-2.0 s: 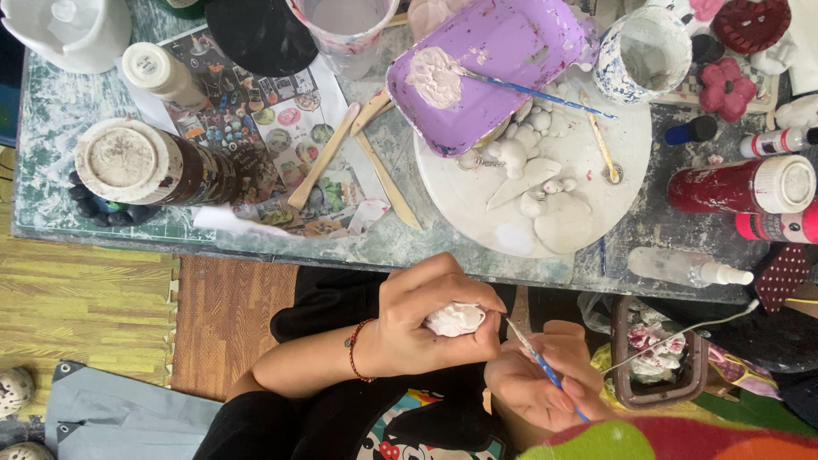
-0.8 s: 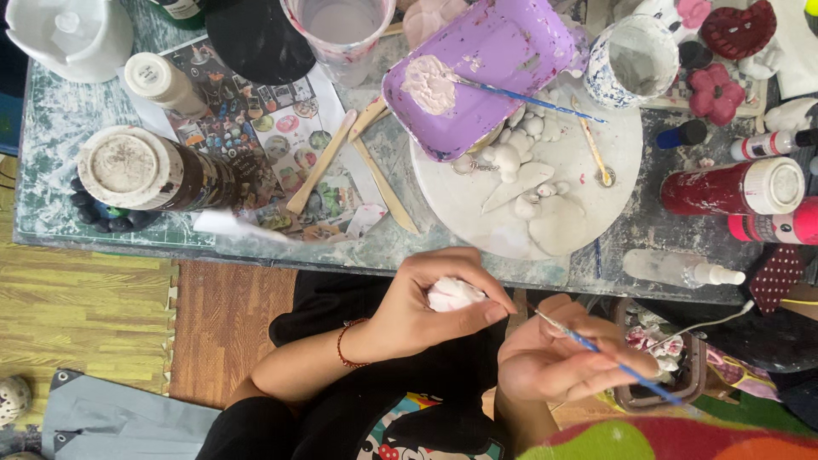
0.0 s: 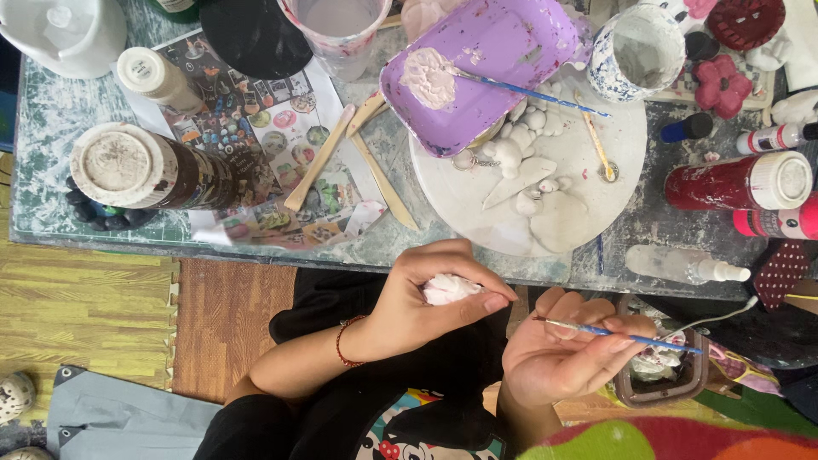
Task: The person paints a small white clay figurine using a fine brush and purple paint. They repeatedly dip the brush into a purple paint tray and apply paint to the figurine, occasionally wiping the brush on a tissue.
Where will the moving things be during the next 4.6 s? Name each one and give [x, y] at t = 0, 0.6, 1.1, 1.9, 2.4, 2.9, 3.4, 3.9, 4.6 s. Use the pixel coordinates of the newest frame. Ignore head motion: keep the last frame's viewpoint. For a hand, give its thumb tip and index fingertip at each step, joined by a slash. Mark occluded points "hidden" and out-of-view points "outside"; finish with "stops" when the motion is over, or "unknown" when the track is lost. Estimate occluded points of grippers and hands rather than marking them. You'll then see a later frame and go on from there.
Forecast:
small white clay figurine: [450, 289] [435, 295] [393, 210] [405, 282] [450, 318] [465, 316] [469, 319] stops
fine blue-handled paintbrush: [616, 335] [611, 331] [556, 131] [459, 265] [521, 323] stops
left hand: [498, 307]/[502, 294] [488, 311]/[481, 299] [406, 225]/[403, 189] [467, 282]/[474, 265] [509, 339]/[523, 317] [520, 336]/[530, 315] [522, 340]/[529, 322] [528, 345]/[527, 331] [525, 342]/[521, 330]
right hand: [632, 333]/[606, 327] [623, 329]/[596, 324] [520, 125]/[532, 126] [491, 261]/[460, 280] [578, 335]/[574, 294] [552, 328]/[537, 315] [552, 327]/[541, 321] [555, 332]/[536, 328] [544, 322]/[531, 331]

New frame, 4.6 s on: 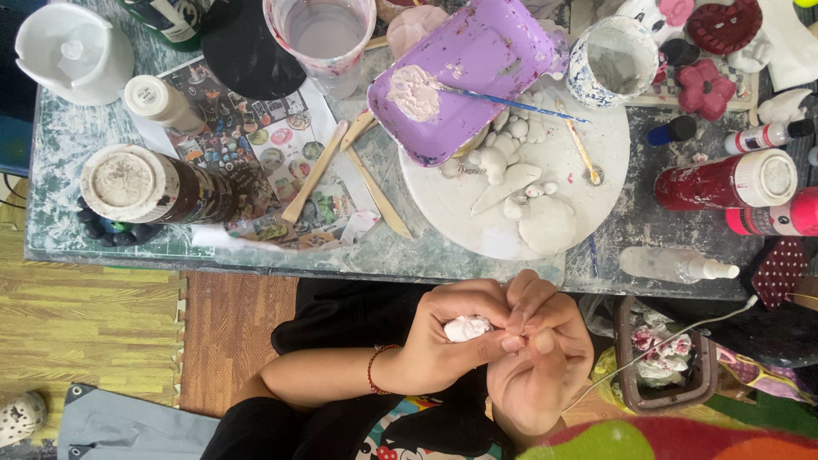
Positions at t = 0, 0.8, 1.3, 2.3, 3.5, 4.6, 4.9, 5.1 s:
small white clay figurine: [467, 328] [460, 327] [479, 315] [467, 304] stops
fine blue-handled paintbrush: [514, 333] [513, 330] [490, 308] [500, 292] [510, 313] [515, 309] stops
left hand: [517, 348]/[513, 336] [509, 344]/[513, 334] [459, 285]/[475, 309] [501, 300]/[505, 297] [510, 322]/[511, 315] [513, 319]/[514, 304] stops
right hand: [532, 328]/[520, 337] [577, 338]/[554, 307] [497, 322]/[515, 289] [512, 334]/[533, 304] [537, 312]/[535, 306] [543, 311]/[560, 295] [540, 307]/[554, 293] [539, 302]/[551, 293]

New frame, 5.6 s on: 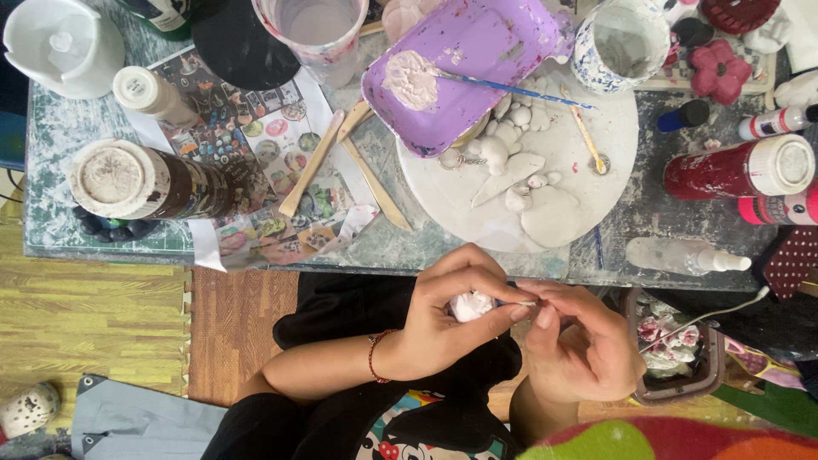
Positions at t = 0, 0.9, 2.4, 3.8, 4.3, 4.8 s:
small white clay figurine: [472, 305] [520, 309] [530, 325] [524, 334] [529, 338] [530, 339]
fine blue-handled paintbrush: [521, 303] [593, 319] [599, 333] [590, 343] [594, 346] [595, 348]
left hand: [520, 315]/[519, 301] [578, 340]/[583, 326] [590, 352]/[596, 335] [581, 365]/[590, 348] [583, 367]/[593, 350] [587, 370]/[596, 352]
right hand: [545, 296]/[557, 287] [652, 347]/[639, 327] [628, 338]/[642, 332] [634, 362]/[641, 347] [625, 359]/[647, 351] [657, 371]/[672, 357]

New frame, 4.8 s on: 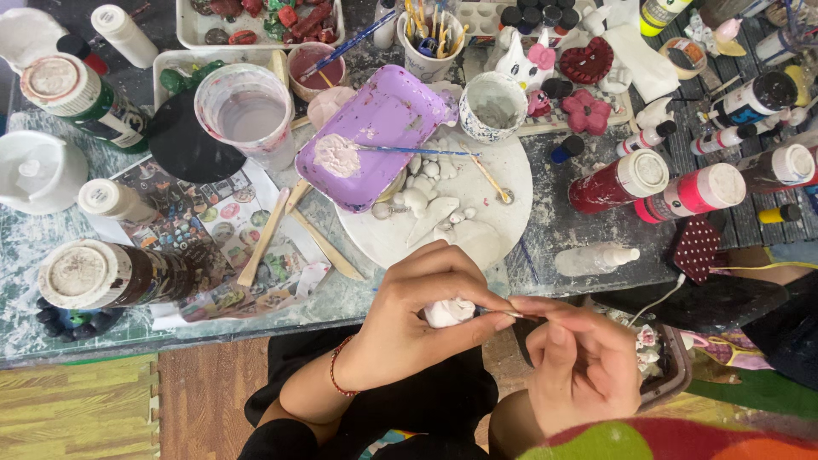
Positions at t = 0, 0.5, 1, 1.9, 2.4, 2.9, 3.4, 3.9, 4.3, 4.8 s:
small white clay figurine: [449, 312] [445, 314] [452, 312] [446, 299] [452, 278] [447, 267] [430, 264] [349, 224] [300, 212] [294, 210]
fine blue-handled paintbrush: [506, 313] [505, 313] [513, 310] [503, 294] [466, 275] [460, 260] [436, 246] [388, 230] [340, 175] [304, 111]
left hand: [499, 328]/[497, 308] [499, 326]/[498, 303] [503, 323]/[504, 303] [500, 307]/[497, 287] [443, 237]/[460, 259] [434, 221]/[454, 237] [414, 211]/[434, 233] [347, 197]/[374, 194] [266, 175]/[288, 163] [261, 164]/[277, 166]
right hand: [562, 324]/[571, 310] [548, 323]/[555, 307] [545, 315]/[554, 303] [557, 294]/[545, 287] [445, 310]/[482, 285] [454, 286]/[466, 290] [441, 284]/[467, 282] [438, 273]/[448, 253] [396, 198]/[385, 179] [296, 105]/[292, 107]

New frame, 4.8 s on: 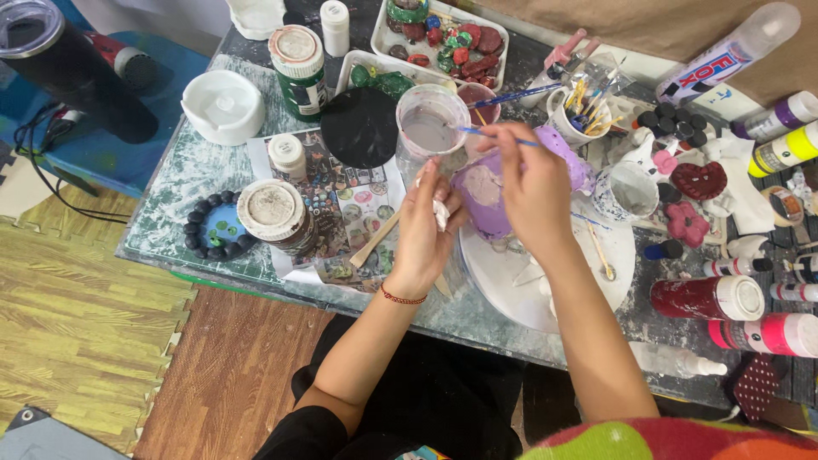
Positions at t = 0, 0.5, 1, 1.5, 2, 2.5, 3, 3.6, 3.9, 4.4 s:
small white clay figurine: [440, 211] [452, 250] [508, 350] [495, 341] stops
fine blue-handled paintbrush: [501, 137] [563, 192] [625, 379] [589, 354] [599, 330] [602, 320] [604, 324] [596, 323] [595, 320] [603, 325]
left hand: [429, 164]/[440, 170] [443, 211]/[445, 217] [502, 353]/[518, 343] [492, 340]/[504, 330] stops
right hand: [503, 131]/[488, 130] [614, 195]/[577, 194] [651, 385]/[638, 376] [594, 349]/[589, 349] [615, 324]/[606, 329] [604, 305]/[600, 315] [604, 308]/[601, 318] [592, 307]/[590, 321] [587, 305]/[588, 316] [601, 311]/[597, 318]

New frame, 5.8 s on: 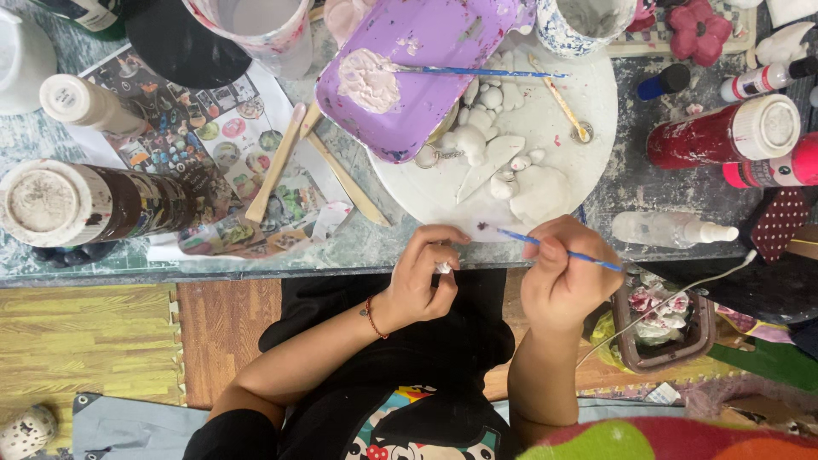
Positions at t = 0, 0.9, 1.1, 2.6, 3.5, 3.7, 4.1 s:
fine blue-handled paintbrush: [552, 248] [556, 244] [558, 247] [561, 251] [560, 244] [562, 244] [574, 252]
left hand: [443, 270]/[451, 262] [443, 269]/[451, 262] [443, 269]/[451, 262] [443, 269]/[451, 262] [442, 270]/[452, 263] [442, 271]/[452, 263] [442, 272]/[428, 264]
right hand: [549, 235]/[549, 238] [553, 234]/[553, 237] [556, 236]/[556, 238] [559, 241]/[557, 235] [561, 228]/[562, 230] [564, 228]/[562, 226] [586, 243]/[573, 243]

